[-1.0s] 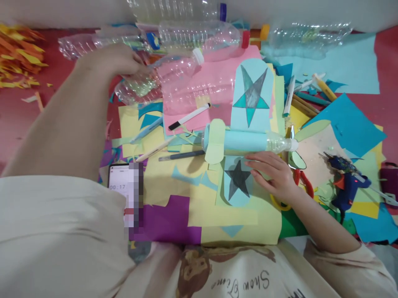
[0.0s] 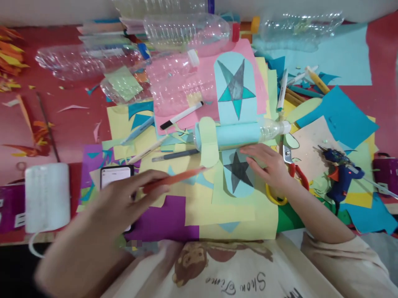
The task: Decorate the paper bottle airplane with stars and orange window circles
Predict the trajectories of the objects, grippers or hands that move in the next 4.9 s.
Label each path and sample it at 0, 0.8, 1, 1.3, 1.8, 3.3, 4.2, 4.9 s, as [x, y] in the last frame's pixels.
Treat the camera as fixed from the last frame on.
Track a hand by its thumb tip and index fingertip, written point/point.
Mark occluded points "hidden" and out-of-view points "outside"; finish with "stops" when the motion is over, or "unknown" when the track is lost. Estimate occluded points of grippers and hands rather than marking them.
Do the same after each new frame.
paper-winged bottle airplane: [238, 134] [238, 134] [238, 134] [238, 134] [238, 134] [247, 143] [243, 145] [243, 145]
orange marker: [175, 178] [261, 166] [245, 177] [243, 177] [262, 163] [306, 132] [264, 137] [260, 142]
translucent marker cap: [202, 169] [261, 142] [230, 175] hidden hidden hidden hidden hidden
left hand: [170, 188]/[172, 185] [238, 179]/[235, 167] [235, 179]/[236, 166] [235, 179]/[239, 177] [202, 167]/[206, 162] [222, 158]/[211, 137] stops
right hand: [248, 159]/[239, 155] [251, 162]/[245, 168] [240, 178]/[244, 182] [235, 181]/[244, 180] [243, 165]/[257, 170] [298, 114]/[275, 126] [235, 132]/[251, 142] [233, 140]/[250, 149]

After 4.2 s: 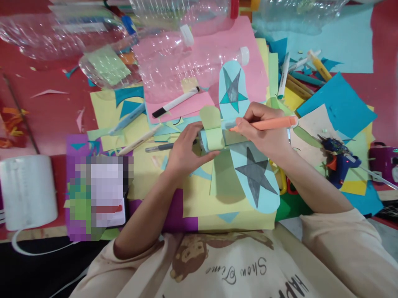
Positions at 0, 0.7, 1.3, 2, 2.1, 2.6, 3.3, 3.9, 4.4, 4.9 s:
orange marker: [265, 124] [261, 129] [262, 128] [264, 123] [265, 123] [269, 123] [275, 118] [263, 125] [261, 129] [261, 129]
right hand: [234, 119]/[251, 130] [232, 128]/[250, 137] [236, 130]/[256, 137] [236, 119]/[252, 131] [238, 119]/[255, 130] [242, 124]/[260, 134] [241, 118]/[257, 130] [236, 120]/[251, 133] [230, 125]/[249, 137] [232, 129]/[252, 140]

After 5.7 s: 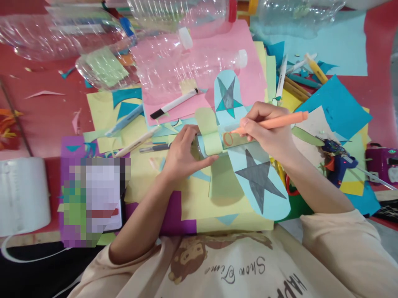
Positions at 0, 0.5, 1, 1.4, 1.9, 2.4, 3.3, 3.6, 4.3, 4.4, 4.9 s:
orange marker: [271, 123] [262, 127] [267, 125] [260, 128] [260, 130] [261, 129] [265, 125] [267, 125] [260, 128] [261, 129] [260, 132]
right hand: [237, 118]/[254, 132] [233, 126]/[252, 137] [235, 127]/[252, 137] [230, 126]/[249, 137] [230, 132]/[251, 142] [231, 130]/[251, 140] [234, 126]/[249, 136] [232, 122]/[244, 133] [232, 124]/[250, 137] [233, 125]/[252, 138] [233, 132]/[254, 141]

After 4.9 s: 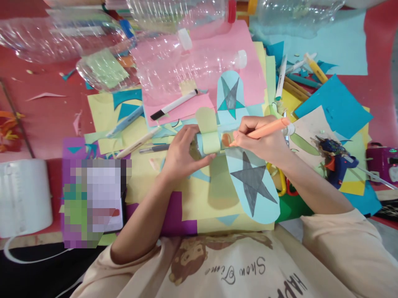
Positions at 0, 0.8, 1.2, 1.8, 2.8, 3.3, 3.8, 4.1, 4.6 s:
orange marker: [260, 132] [262, 127] [263, 130] [283, 136] [270, 144] [270, 147] [272, 147] [282, 142] [273, 143]
right hand: [233, 133]/[254, 142] [235, 125]/[252, 137] [235, 130]/[254, 140] [251, 128]/[252, 136] [244, 137]/[256, 149] [244, 143]/[256, 154] [244, 145]/[259, 156] [255, 132]/[264, 147] [248, 135]/[259, 149]

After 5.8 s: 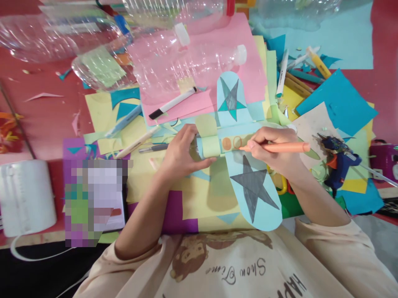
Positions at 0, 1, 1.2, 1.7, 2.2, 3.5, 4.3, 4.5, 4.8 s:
paper-winged bottle airplane: [239, 141] [231, 143] stops
orange marker: [275, 147] [283, 146] [279, 145] [281, 145] [275, 144] [278, 143] [281, 147] [279, 148] [274, 151]
right hand: [246, 143]/[262, 156] [256, 136]/[260, 145] [253, 137]/[258, 147] [255, 135]/[261, 148] [250, 135]/[261, 149] [253, 134]/[263, 148] [255, 139]/[272, 152] [254, 141]/[271, 154] [248, 145]/[266, 157]

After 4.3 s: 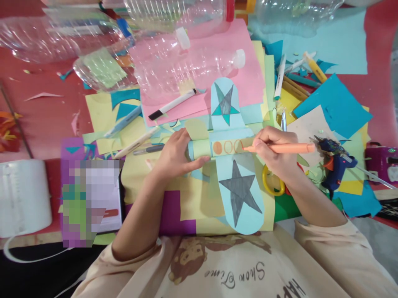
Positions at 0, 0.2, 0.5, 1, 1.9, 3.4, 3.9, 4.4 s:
orange marker: [279, 148] [277, 150] [271, 152] [286, 140] [279, 144] [287, 138] [289, 139] [283, 144]
right hand: [253, 140]/[269, 154] [252, 142]/[269, 155] [247, 146]/[263, 158] [263, 128]/[270, 144] [254, 136]/[265, 151] [262, 127]/[272, 144] [261, 131]/[274, 148] [254, 138]/[270, 151]

